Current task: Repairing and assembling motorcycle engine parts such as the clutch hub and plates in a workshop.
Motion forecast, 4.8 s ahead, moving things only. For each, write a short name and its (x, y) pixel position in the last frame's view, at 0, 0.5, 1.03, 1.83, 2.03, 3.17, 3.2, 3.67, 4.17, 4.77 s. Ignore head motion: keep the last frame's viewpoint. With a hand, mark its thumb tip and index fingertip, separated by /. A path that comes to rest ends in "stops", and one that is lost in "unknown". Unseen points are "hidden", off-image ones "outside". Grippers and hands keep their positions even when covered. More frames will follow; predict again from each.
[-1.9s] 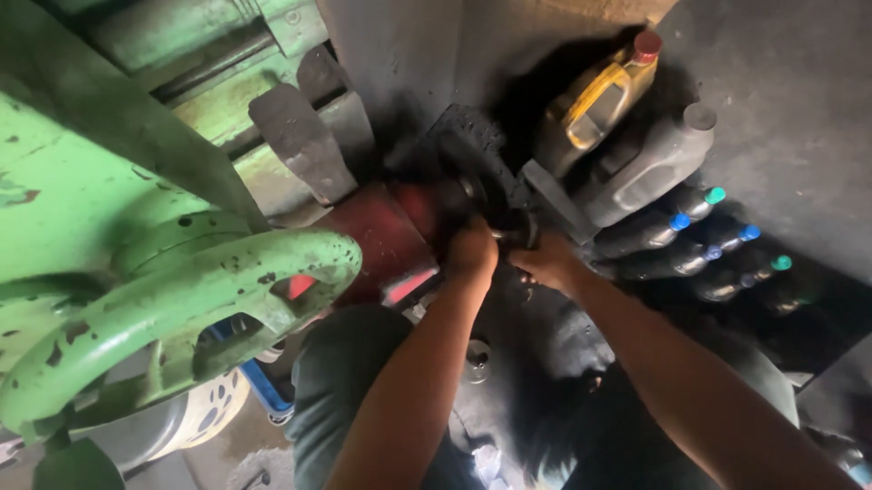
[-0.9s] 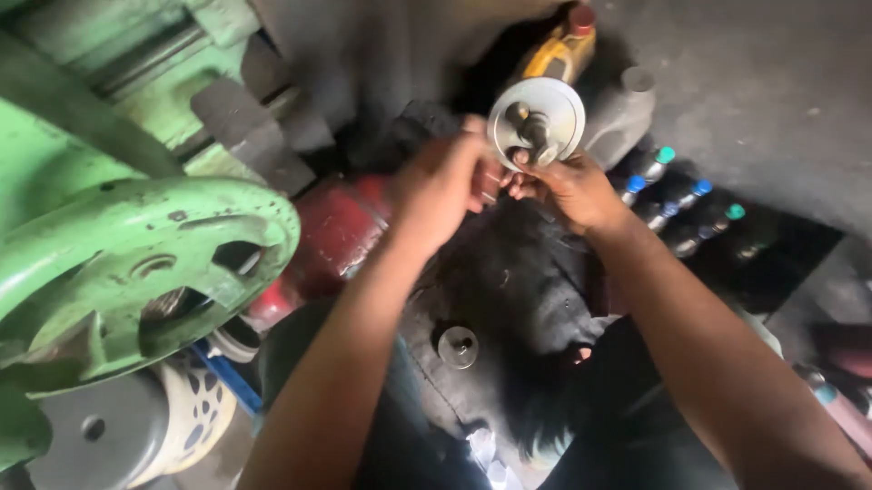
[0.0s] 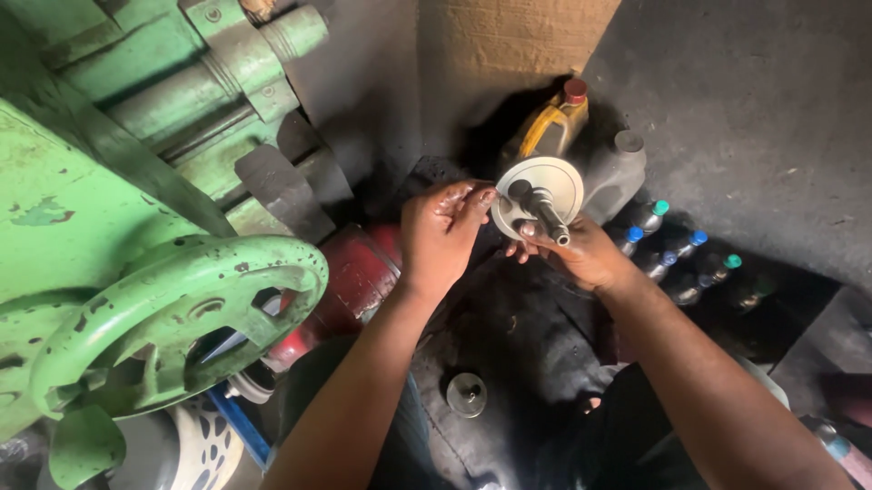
steel crankshaft half with bright disc: (538, 199) (521, 209) (495, 332) (469, 372) (469, 385) hidden hidden hidden hidden hidden
left hand: (491, 196)/(492, 189) (468, 198)/(474, 206) (498, 311)/(480, 318) (492, 341)/(482, 343) (499, 333)/(491, 335) outside outside outside outside outside
right hand: (526, 230)/(513, 222) (523, 238)/(516, 221) (518, 280)/(534, 282) (491, 270)/(507, 270) (491, 270)/(508, 271) unknown

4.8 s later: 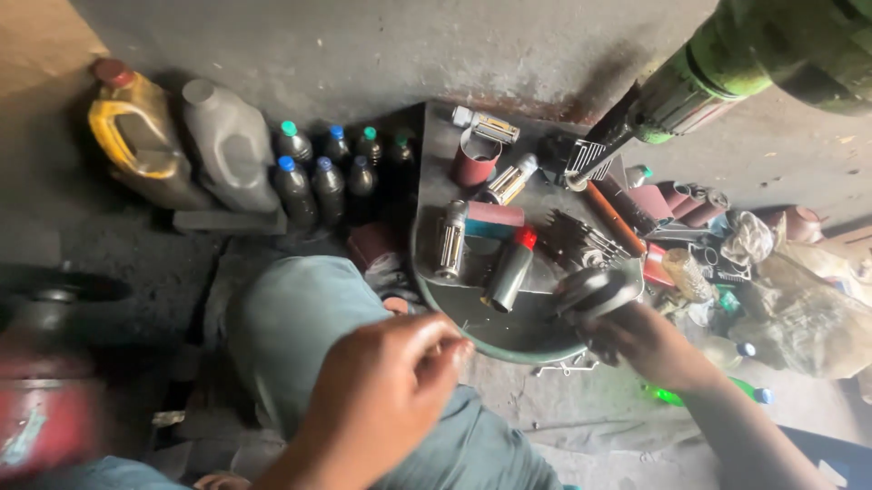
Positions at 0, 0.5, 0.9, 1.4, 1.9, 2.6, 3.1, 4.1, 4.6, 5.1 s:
dark steel crankshaft half with bearing: (597, 295) (569, 305) (553, 311) (537, 317) (570, 320) (555, 320) (563, 324) (195, 242) (164, 236) (128, 229)
left hand: (469, 354)/(459, 354) (341, 281)/(414, 297) (345, 280)/(421, 297) (352, 278)/(423, 294) (355, 282)/(421, 300) (341, 295)/(407, 309) (331, 301)/(401, 307) outside outside outside
right hand: (589, 317)/(579, 319) (516, 301)/(527, 289) (502, 303)/(510, 285) (541, 327)/(535, 321) (567, 335)/(564, 337) (542, 337)/(542, 343) (551, 343)/(549, 349) (204, 213)/(197, 206) (56, 249)/(61, 244) (142, 229)/(142, 219)

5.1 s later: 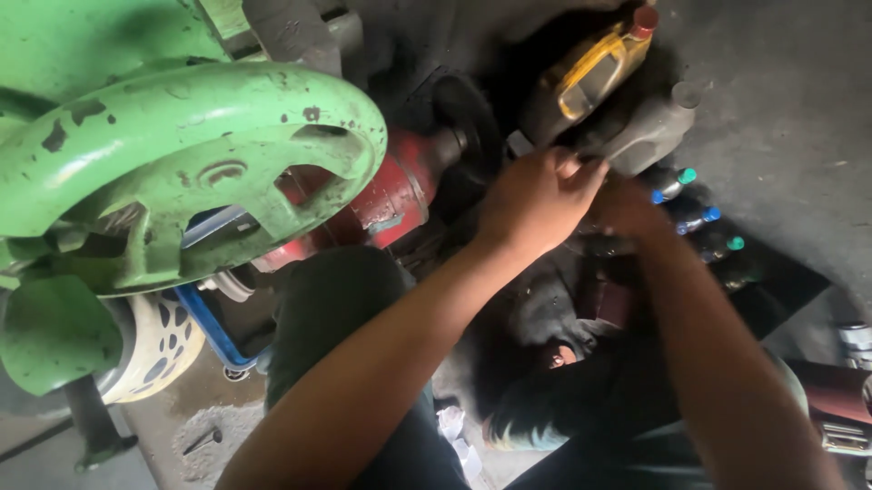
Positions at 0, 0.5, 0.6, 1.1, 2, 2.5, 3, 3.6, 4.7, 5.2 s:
dark steel crankshaft half with bearing: (593, 193) (604, 171) (584, 173) (521, 185) (537, 176) (540, 170) (540, 167) (538, 171) (547, 175) (542, 187)
left hand: (610, 157)/(591, 175) (608, 200)/(608, 185) (593, 201)/(591, 193) (521, 200)/(526, 191) (536, 196)/(537, 187) (537, 190)/(537, 186) (541, 189)/(542, 184) (532, 191)/(535, 185) (533, 197)/(535, 184) (542, 210)/(541, 210)
right hand: (580, 192)/(577, 181) (649, 166)/(631, 147) (627, 162)/(607, 159) (540, 148)/(521, 166) (561, 139)/(536, 162) (566, 130)/(539, 149) (562, 133)/(546, 160) (559, 138)/(534, 157) (566, 137)/(544, 161) (567, 149)/(545, 180)

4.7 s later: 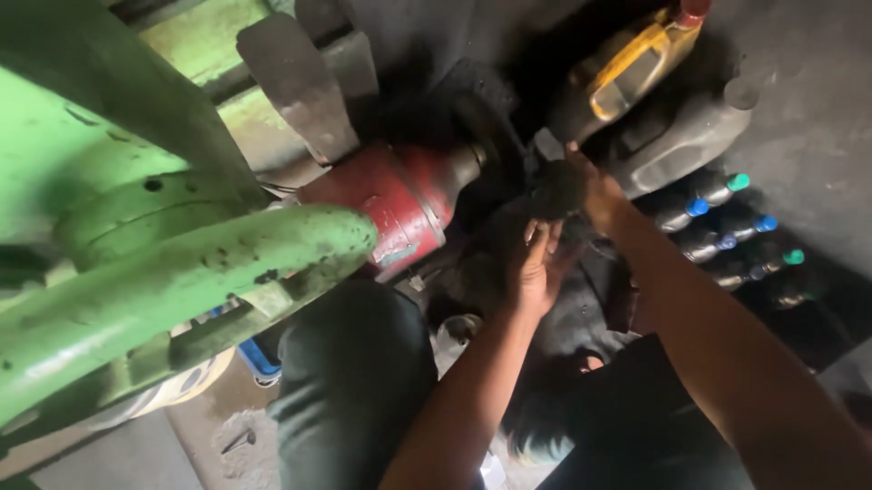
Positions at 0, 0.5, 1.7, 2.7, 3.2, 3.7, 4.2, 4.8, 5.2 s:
dark steel crankshaft half with bearing: (557, 189) (553, 199) (568, 146) (551, 249) (543, 260) (543, 245) (558, 239) (553, 229) (555, 230)
left hand: (539, 219)/(542, 202) (552, 229)/(551, 228) (585, 192)/(573, 166) (525, 260)/(511, 257) (528, 257)/(516, 262) (533, 263)/(516, 258) (539, 242)/(520, 241) (531, 233)/(520, 234) (543, 245)/(527, 240)
right hand: (581, 142)/(557, 168) (582, 156)/(558, 188) (617, 117)/(585, 125) (543, 276)/(569, 256) (547, 261)/(570, 261) (549, 268)/(560, 262) (561, 252)/(590, 243) (555, 238)/(581, 237) (560, 258)/(579, 232)

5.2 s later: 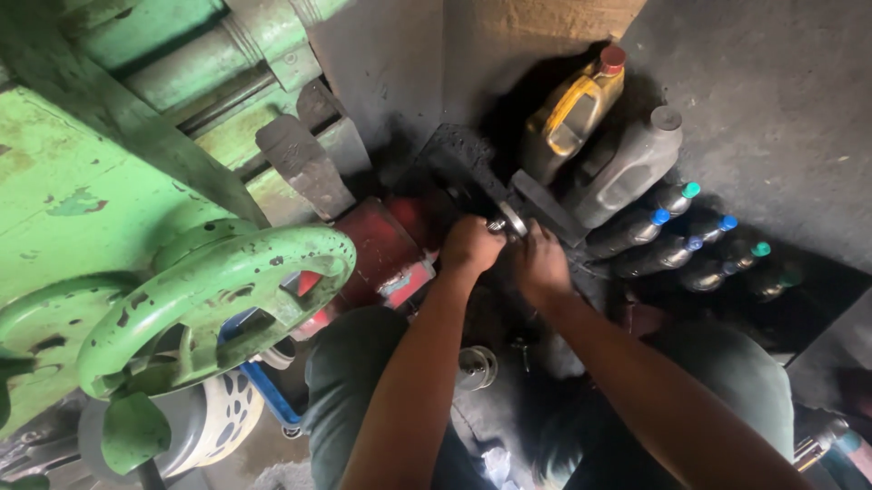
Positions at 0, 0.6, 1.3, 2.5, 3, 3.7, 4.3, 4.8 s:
right hand: (518, 242)/(531, 219) (517, 238)/(535, 216) (515, 235)/(530, 228) (503, 219)/(529, 223) (511, 226)/(530, 224) (525, 246)/(535, 220) (526, 240)/(538, 220) (525, 231)/(537, 209)

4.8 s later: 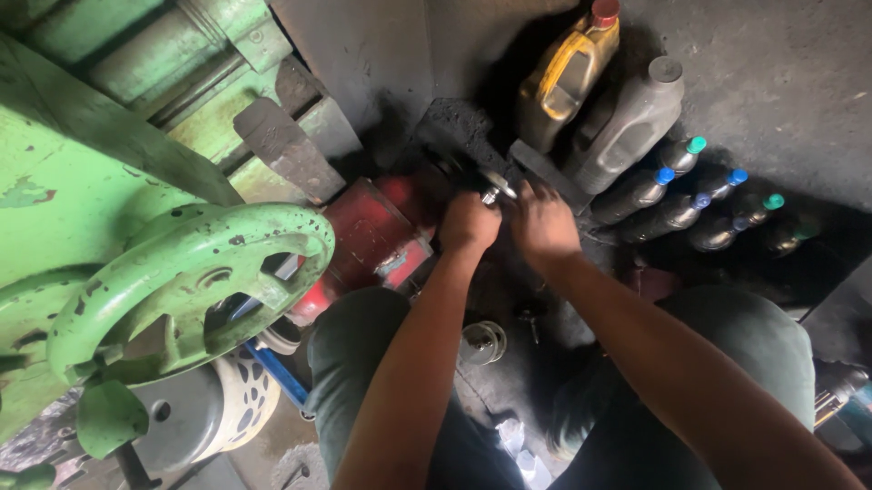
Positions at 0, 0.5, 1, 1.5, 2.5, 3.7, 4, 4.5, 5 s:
dark steel crankshaft half with bearing: (500, 188) (487, 182) (499, 189) (494, 189) (503, 195) (504, 195) (503, 189) (496, 204) (499, 167)
left hand: (495, 207)/(485, 209) (477, 199)/(468, 202) (491, 204)/(477, 206) (489, 218)/(479, 213) (497, 212)/(485, 217) (482, 211)/(476, 208) (487, 194)/(478, 208) (466, 209)/(464, 212) (483, 185)/(480, 196)
right hand: (514, 204)/(525, 181) (487, 192)/(505, 181) (503, 208)/(522, 183) (487, 183)/(513, 155) (507, 210)/(525, 206) (504, 208)/(503, 205) (503, 207)/(501, 201) (491, 221)/(505, 198) (502, 194)/(501, 169)

